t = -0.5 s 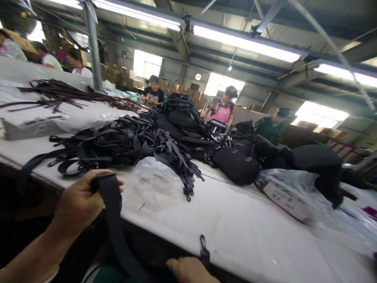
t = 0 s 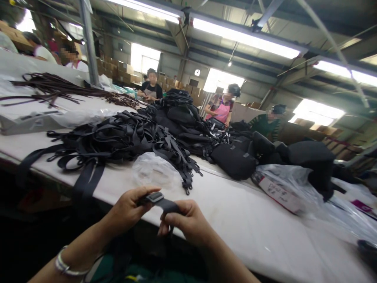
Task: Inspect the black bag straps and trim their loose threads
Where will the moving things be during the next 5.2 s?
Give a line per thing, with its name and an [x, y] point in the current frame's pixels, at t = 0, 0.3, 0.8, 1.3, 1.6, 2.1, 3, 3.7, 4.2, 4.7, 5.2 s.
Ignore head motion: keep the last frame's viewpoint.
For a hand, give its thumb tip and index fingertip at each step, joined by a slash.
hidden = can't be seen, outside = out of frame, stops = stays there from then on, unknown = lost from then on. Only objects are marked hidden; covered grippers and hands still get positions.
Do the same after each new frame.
black adjustable bag strap: [162, 204] [169, 183] [179, 198] [185, 200] [185, 202] [184, 221] [175, 215] [198, 198] [179, 211] [137, 217] [169, 231]
left hand: [154, 202]/[160, 194] [159, 208]/[164, 209] [154, 253]/[166, 246] [126, 252]/[131, 257] [134, 253]/[120, 280] outside [115, 229]/[121, 232] [129, 257]/[137, 260] [111, 244]/[103, 247] unknown
right hand: [162, 220]/[160, 226] [183, 182]/[174, 175] [212, 157]/[204, 154] [235, 169]/[230, 176] [243, 168]/[237, 176] [244, 173]/[228, 182] [222, 205]/[214, 209] [249, 178]/[239, 180] [228, 175]/[234, 190] [194, 243]/[192, 244] [168, 273]/[158, 257]

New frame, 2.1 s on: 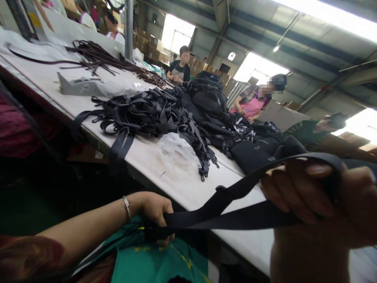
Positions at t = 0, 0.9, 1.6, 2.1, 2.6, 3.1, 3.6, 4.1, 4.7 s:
black adjustable bag strap: [219, 200] [199, 193] [226, 185] [201, 191] [161, 185] [196, 204] [207, 178] [201, 198] [203, 200]
left hand: [168, 239]/[171, 241] [143, 190]/[146, 193] [151, 214]/[157, 218] [137, 200]/[131, 200] unknown
right hand: [358, 168]/[316, 174] [259, 198]/[245, 199] [311, 179]/[293, 179] [269, 171]/[272, 188] [209, 222]/[206, 222] [194, 237]/[183, 222] [228, 183]/[221, 174] [212, 177]/[211, 169] [220, 182]/[215, 175]

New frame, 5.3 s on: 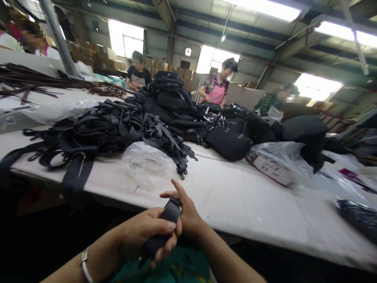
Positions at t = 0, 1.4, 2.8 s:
black adjustable bag strap: [166, 223] [167, 205] [141, 200]
left hand: [177, 227]/[179, 233] [162, 212]/[165, 214] [141, 200]/[144, 212]
right hand: [166, 215]/[173, 180] [167, 193]/[168, 184] [154, 170]/[153, 170]

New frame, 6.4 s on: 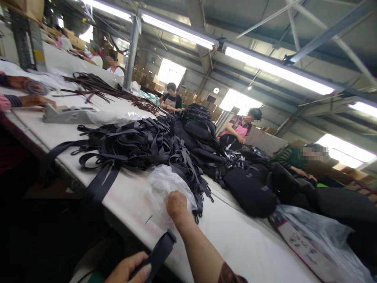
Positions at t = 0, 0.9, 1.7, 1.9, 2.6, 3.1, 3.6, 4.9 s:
black adjustable bag strap: hidden hidden [181, 245] [191, 260] [187, 261] [179, 277] [180, 265] outside
small white plastic tie: hidden [185, 230] outside outside outside [183, 278] [174, 276] hidden
right hand: [172, 199]/[171, 199] [184, 215]/[182, 209] [189, 252]/[186, 253] [190, 259]/[189, 267] outside [186, 279]/[176, 273] [178, 277]/[174, 255] [169, 271]/[172, 270]

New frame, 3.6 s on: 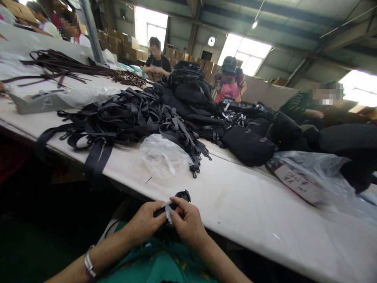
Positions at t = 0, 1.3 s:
black adjustable bag strap: [173, 205] [165, 226]
left hand: [171, 212]/[171, 219] [173, 236]/[174, 242]
right hand: [171, 213]/[168, 200] [164, 210]/[167, 209]

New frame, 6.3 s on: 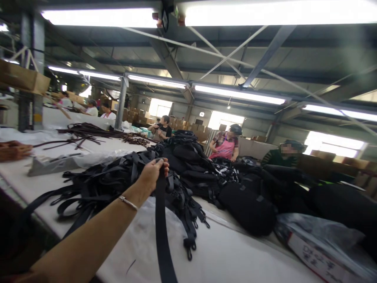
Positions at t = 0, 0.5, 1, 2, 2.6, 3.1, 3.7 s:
black adjustable bag strap: [161, 224] [165, 259] outside [186, 256] [205, 257] outside outside

